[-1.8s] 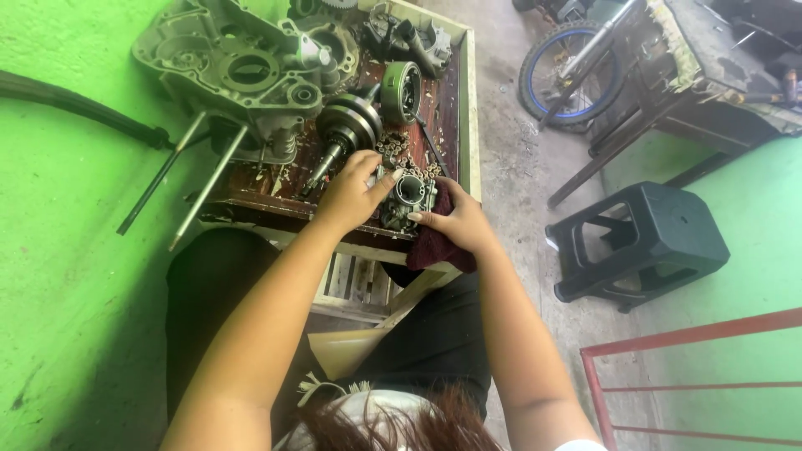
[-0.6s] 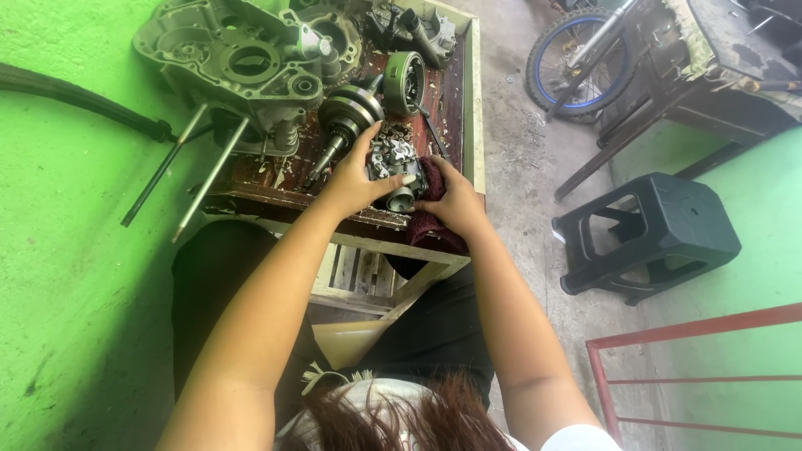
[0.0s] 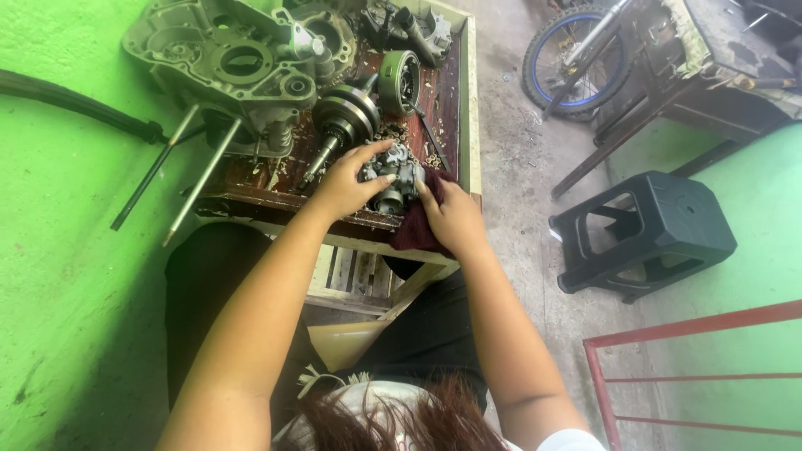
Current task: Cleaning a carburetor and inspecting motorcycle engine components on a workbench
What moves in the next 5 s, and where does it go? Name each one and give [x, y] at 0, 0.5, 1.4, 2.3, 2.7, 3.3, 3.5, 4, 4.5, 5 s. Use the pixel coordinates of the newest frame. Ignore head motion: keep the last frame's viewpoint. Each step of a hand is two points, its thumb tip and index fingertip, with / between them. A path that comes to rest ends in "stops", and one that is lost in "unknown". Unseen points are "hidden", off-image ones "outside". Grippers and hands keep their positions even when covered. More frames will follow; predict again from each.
maroon cloth: [420, 219] [445, 211] [434, 212] [420, 202] [420, 207] [419, 216] stops
left hand: [393, 182]/[395, 142] [393, 189]/[401, 148] [393, 193]/[400, 151] [394, 194]/[404, 147] [400, 185]/[399, 141] [384, 165]/[376, 154] [386, 165]/[378, 158] [386, 159]/[377, 155] [396, 162]/[372, 164] [392, 178]/[379, 159]
right hand: [416, 186]/[427, 187] [459, 176]/[461, 174] [442, 170]/[450, 164] [423, 158]/[429, 173] [431, 169]/[436, 197] [404, 198]/[424, 178] [400, 204]/[427, 178] [404, 188]/[419, 184] [402, 188]/[422, 180] [394, 198]/[414, 183]

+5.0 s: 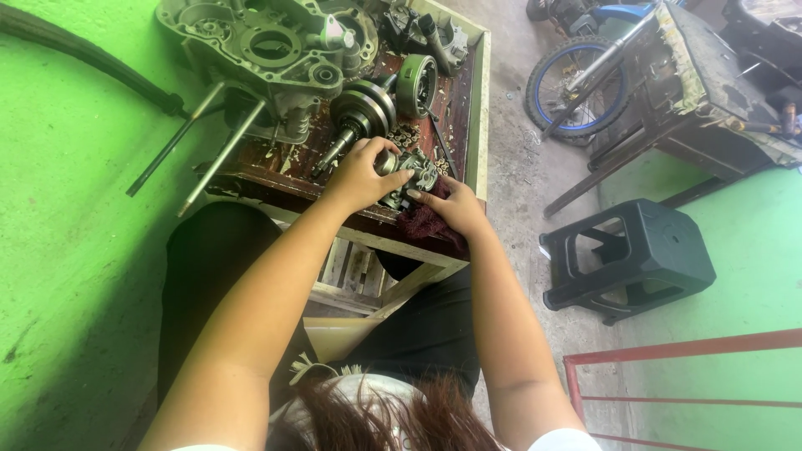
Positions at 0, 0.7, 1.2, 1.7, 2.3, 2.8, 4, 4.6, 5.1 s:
maroon cloth: [425, 218] [423, 218] [423, 216] [423, 217] [422, 223] [426, 212] [445, 224] [429, 211] [429, 203]
left hand: [409, 176]/[396, 155] [416, 187]/[396, 156] [417, 186]/[391, 154] [411, 185]/[390, 159] [415, 200]/[405, 144] [426, 200]/[409, 123] [420, 207]/[409, 150] [419, 214]/[412, 156] [403, 217]/[412, 161]
right hand: [407, 196]/[426, 183] [412, 197]/[433, 171] [415, 193]/[432, 171] [411, 196]/[432, 170] [407, 210]/[430, 166] [422, 201]/[452, 152] [448, 213]/[452, 196] [436, 198]/[437, 173] [412, 207]/[429, 191]

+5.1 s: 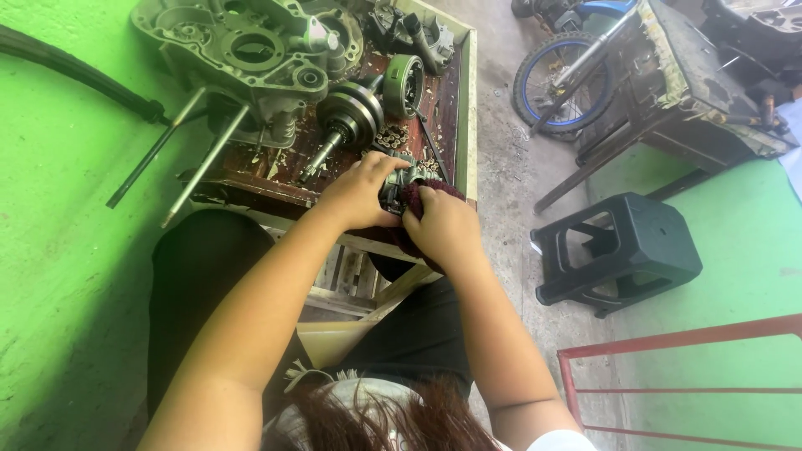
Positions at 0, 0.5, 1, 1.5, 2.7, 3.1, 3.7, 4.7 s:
metal carburetor: [400, 185] [411, 184] [402, 182] [404, 177] [440, 171] stops
maroon cloth: [424, 208] [441, 233] [466, 157] [438, 173] [469, 168] stops
red metal gate: [683, 387] [683, 387] [683, 387] [683, 387] [772, 435] [757, 441] outside [716, 444]
left hand: [397, 223]/[405, 167] [411, 224]/[408, 160] [417, 212]/[409, 151] [411, 212]/[408, 147] [380, 202]/[383, 158] [359, 178]/[368, 136] [368, 188]/[375, 145] [386, 183]/[386, 145]
right hand: [406, 213]/[423, 196] [439, 256]/[445, 231] [454, 169]/[459, 144] [458, 188]/[454, 183] outside outside outside outside

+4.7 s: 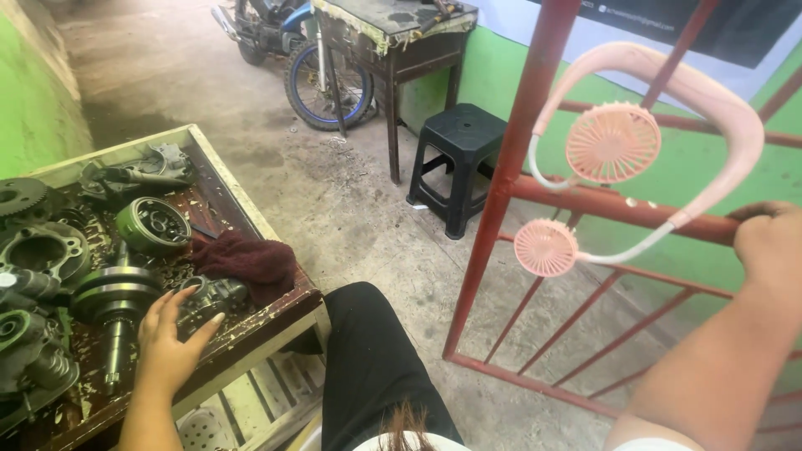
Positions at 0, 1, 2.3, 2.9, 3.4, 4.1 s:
maroon cloth: [248, 261] [248, 261] [248, 261] [248, 261] [248, 261] [250, 236]
red metal gate: [620, 251] [574, 235] stops
pink neck fan: [637, 153] [637, 153] [625, 153] [619, 154] [459, 283] [459, 283]
left hand: [217, 322]/[192, 291] [219, 310]/[196, 281] [232, 304]/[207, 277] [231, 305]/[206, 277] [234, 298]/[210, 270] [245, 294]/[195, 254]
right hand: [761, 234]/[732, 217] [750, 54]/[729, 46] [656, 63]/[670, 8] [657, 61]/[673, 8] unknown

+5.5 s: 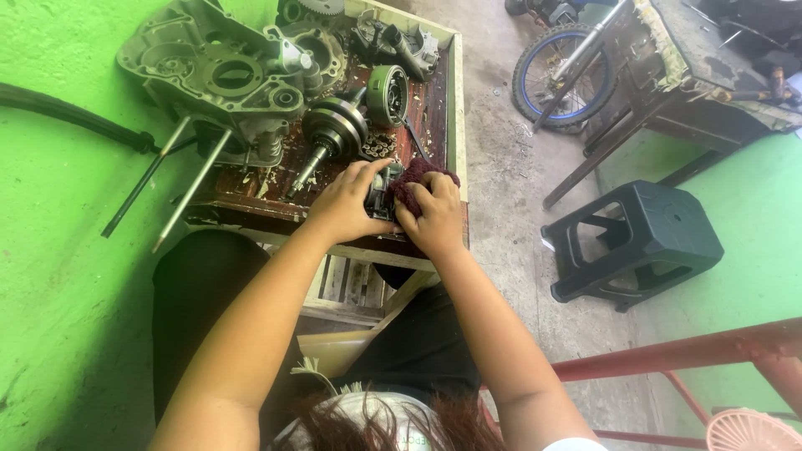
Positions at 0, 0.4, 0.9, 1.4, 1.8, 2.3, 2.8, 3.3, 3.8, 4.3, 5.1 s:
maroon cloth: [417, 183] [432, 196] [420, 209] [422, 221] [425, 227] [428, 222] [407, 211] [436, 228] [377, 172] [373, 185] [417, 198]
left hand: [398, 229]/[390, 158] [402, 227]/[390, 161] [401, 228]/[391, 163] [403, 230]/[391, 165] [403, 229]/[391, 165] [403, 227]/[386, 164] [398, 229]/[380, 162] [395, 231]/[380, 159] [353, 149]/[359, 129] [358, 151]/[355, 134] [373, 155]/[379, 160]
right hand: [397, 201]/[406, 187] [446, 173]/[446, 164] [424, 175]/[422, 167] [408, 190]/[413, 188] [409, 193]/[415, 181] [442, 191]/[429, 179] [379, 187]/[389, 160] [451, 209]/[452, 207] [354, 207]/[361, 157] [361, 196]/[369, 165] [427, 200]/[434, 175]

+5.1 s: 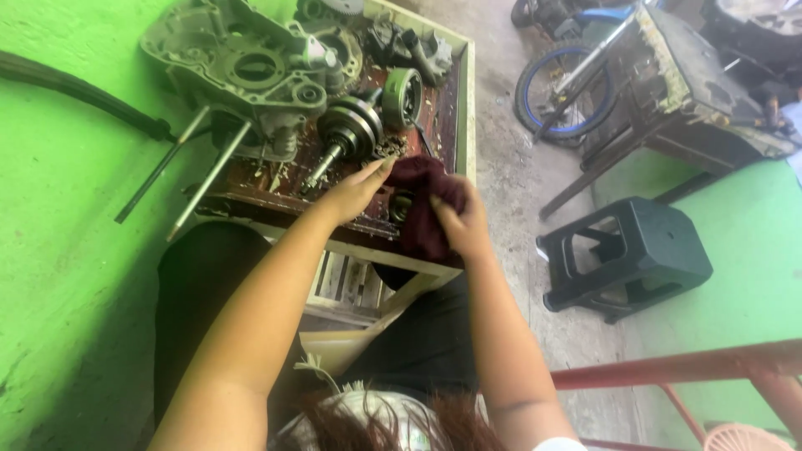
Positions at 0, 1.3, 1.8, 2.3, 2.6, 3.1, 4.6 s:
maroon cloth: [427, 204] [444, 204] [436, 203] [425, 207] [425, 207] [429, 204] [416, 207]
left hand: [393, 159]/[395, 165] [390, 173]/[384, 162] [392, 183]/[383, 163] [388, 184]/[386, 166] [388, 184]/[385, 165] [386, 182]/[384, 163] [389, 174]/[385, 166]
right hand: [438, 207]/[446, 183] [452, 201]/[459, 195] [428, 192]/[445, 185] [422, 199]/[429, 187] [423, 204]/[427, 192] [426, 196]/[431, 187] [424, 218]/[416, 200]

